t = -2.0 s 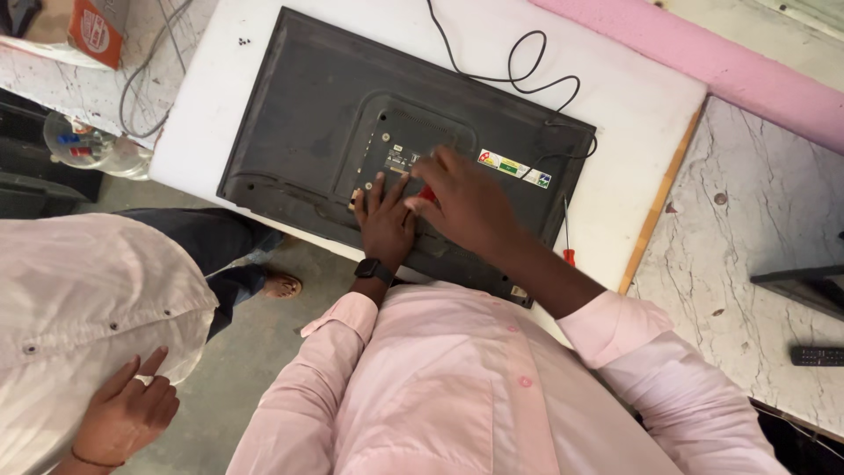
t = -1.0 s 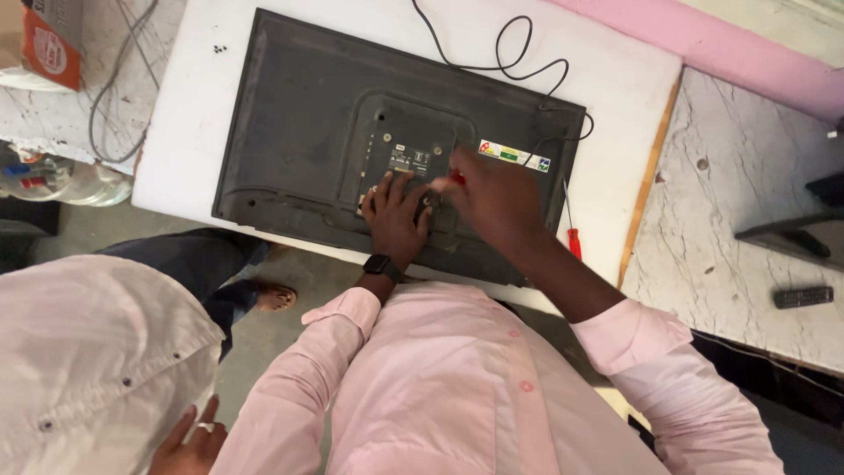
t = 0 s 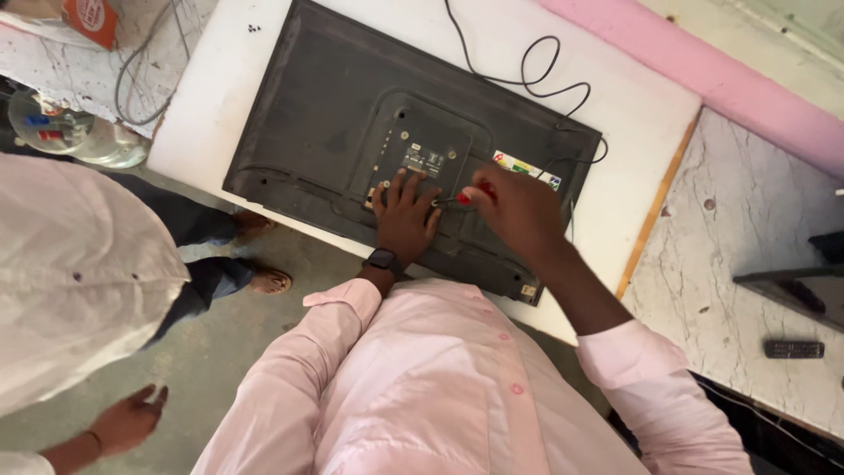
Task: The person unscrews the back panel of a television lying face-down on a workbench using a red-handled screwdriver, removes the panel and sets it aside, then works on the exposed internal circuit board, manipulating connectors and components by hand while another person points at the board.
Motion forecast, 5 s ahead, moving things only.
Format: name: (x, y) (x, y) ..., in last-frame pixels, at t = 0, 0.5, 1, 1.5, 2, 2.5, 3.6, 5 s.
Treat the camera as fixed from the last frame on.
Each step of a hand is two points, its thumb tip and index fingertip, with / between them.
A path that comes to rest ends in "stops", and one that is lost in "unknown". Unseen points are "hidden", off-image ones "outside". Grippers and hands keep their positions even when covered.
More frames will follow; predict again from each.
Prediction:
large red-handled screwdriver: (466, 198) (472, 198) (617, 227) (604, 238) (597, 243) stops
small black back panel: (422, 164) (422, 164) (422, 164) (422, 164) (422, 164) (401, 158) (380, 101) (371, 136)
left hand: (438, 211)/(437, 191) (437, 207)/(436, 193) (424, 186)/(419, 177) (366, 169)/(366, 156) (355, 161)/(357, 161) (352, 166)/(358, 162) (304, 145)/(320, 137) (338, 150)/(346, 186)
right hand: (464, 198)/(477, 180) (480, 200)/(474, 185) (643, 238)/(652, 226) (614, 262)/(613, 259) (485, 248)/(480, 233) (409, 241)/(421, 220) (430, 191)/(447, 155) (414, 196)/(402, 189)

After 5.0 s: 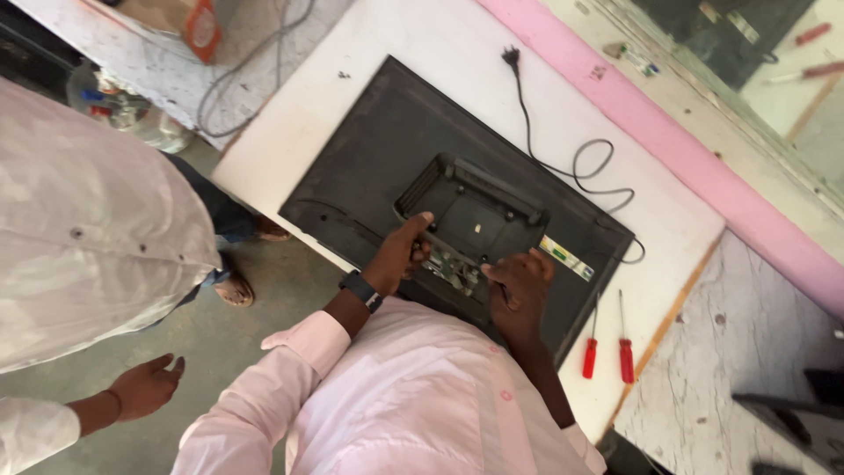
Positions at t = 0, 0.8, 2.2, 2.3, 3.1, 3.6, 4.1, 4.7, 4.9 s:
small red-handled screwdriver: (592, 339) (592, 339) (592, 339) (592, 339) (608, 375) (468, 291) (469, 273) stops
small black back panel: (472, 218) outside hidden hidden hidden hidden hidden hidden hidden
left hand: (426, 217)/(422, 250) (140, 24)/(185, 60) (152, 60)/(173, 69) (180, 77)/(200, 83) (261, 284)/(265, 275) (296, 308)/(298, 302) (283, 305)/(286, 300) (294, 311)/(297, 304) (290, 314)/(293, 304)
right hand: (491, 276)/(485, 270) (485, 288)/(490, 279) (488, 331)/(491, 323) (513, 344)/(516, 336) (598, 380)/(594, 380) (459, 321)/(456, 326) (457, 301)/(456, 306) (463, 302)/(459, 308) (465, 301)/(456, 304)

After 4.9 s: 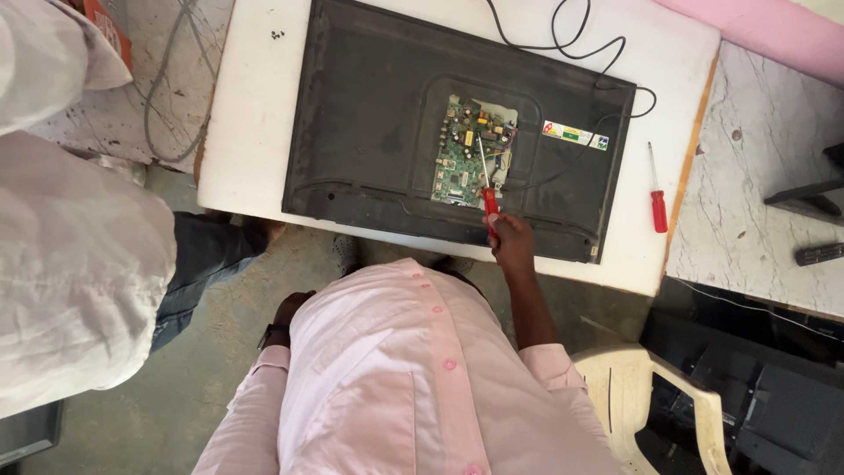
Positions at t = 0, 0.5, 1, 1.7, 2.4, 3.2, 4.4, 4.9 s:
small red-handled screwdriver: (488, 189) (489, 187) (489, 186) (487, 186) (488, 188) (486, 193) (539, 155) (562, 98)
right hand: (493, 216)/(485, 222) (503, 211)/(487, 224) (505, 209)/(488, 224) (496, 211)/(480, 224) (482, 223)/(495, 226) (478, 224)/(494, 196) (573, 166)/(577, 160) (604, 72)/(603, 69)

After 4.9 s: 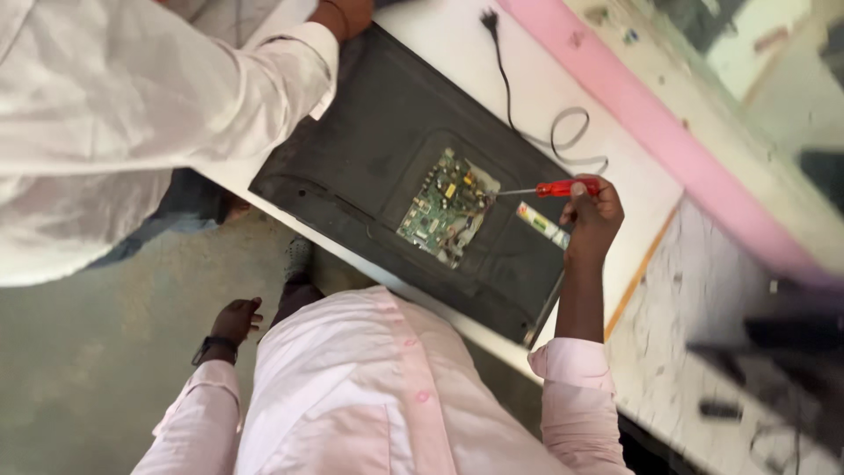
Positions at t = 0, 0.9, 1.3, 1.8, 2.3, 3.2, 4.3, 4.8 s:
small red-handled screwdriver: (539, 190) (493, 137) (494, 143) (498, 139) (579, 202) (467, 284) (467, 271) (577, 320)
left hand: (269, 289)/(270, 299) (305, 402)/(296, 383) (306, 374)/(302, 363) (304, 383)/(299, 379) (290, 325)/(289, 326) (288, 279)/(303, 278) (307, 312)/(319, 305) (358, 268)/(348, 287)
right hand: (579, 183)/(579, 180) (508, 102)/(507, 110) (509, 107)/(509, 115) (512, 104)/(513, 107) (610, 224)/(610, 219) (489, 310)/(482, 300) (490, 289)/(481, 280) (577, 341)/(580, 332)

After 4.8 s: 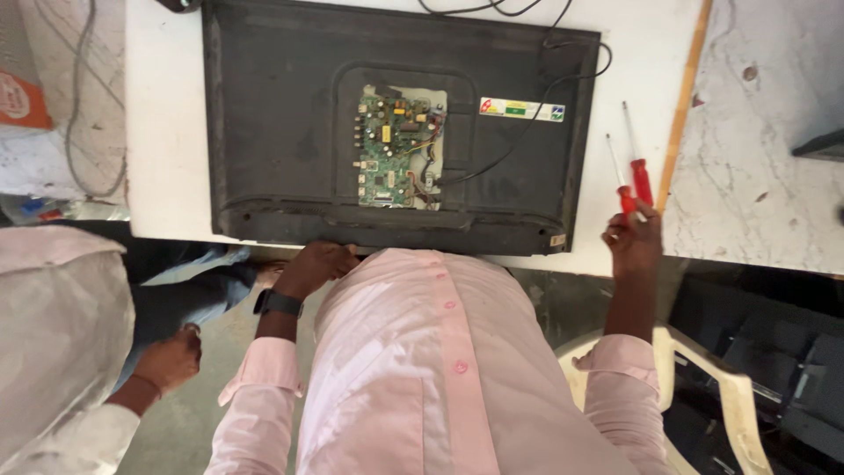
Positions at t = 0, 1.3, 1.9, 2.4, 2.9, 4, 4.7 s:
small red-handled screwdriver: (622, 187) (582, 194) stops
black flat-screen television: (397, 132) (411, 131) (388, 134) (395, 137) (391, 134) (369, 133) (408, 136)
left hand: (351, 247)/(355, 268) (279, 230)/(306, 256) (252, 204)/(282, 225) (255, 207)/(285, 222) (250, 209)/(286, 227) (333, 189)/(240, 144) (249, 196)/(185, 199)
right hand: (631, 210)/(634, 198) (474, 253)/(462, 223) (497, 254)/(491, 218) (502, 244)/(502, 220) (502, 255)/(519, 222) (539, 231)/(558, 248) (564, 244)/(554, 253)

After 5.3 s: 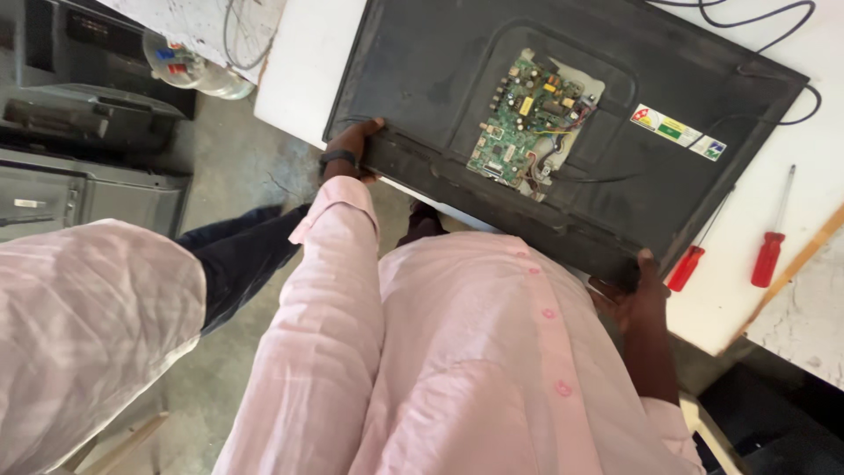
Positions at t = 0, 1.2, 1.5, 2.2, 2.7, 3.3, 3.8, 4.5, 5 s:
black flat-screen television: (551, 106) (546, 87) stops
left hand: (380, 119)/(371, 139) (378, 125)/(351, 156) (372, 131)/(359, 149) (329, 127)/(354, 148) (337, 123)/(340, 142) (336, 123)/(342, 141) (336, 123)/(340, 141) (336, 121)/(348, 139) (350, 121)/(366, 146)
right hand: (645, 258)/(631, 259) (401, 122)/(388, 62) (400, 118)/(388, 59) (468, 191)/(465, 159) (370, 163)/(370, 120) (372, 153)/(366, 126) (372, 155)/(367, 120) (429, 136)/(440, 131) (415, 187)/(411, 143)

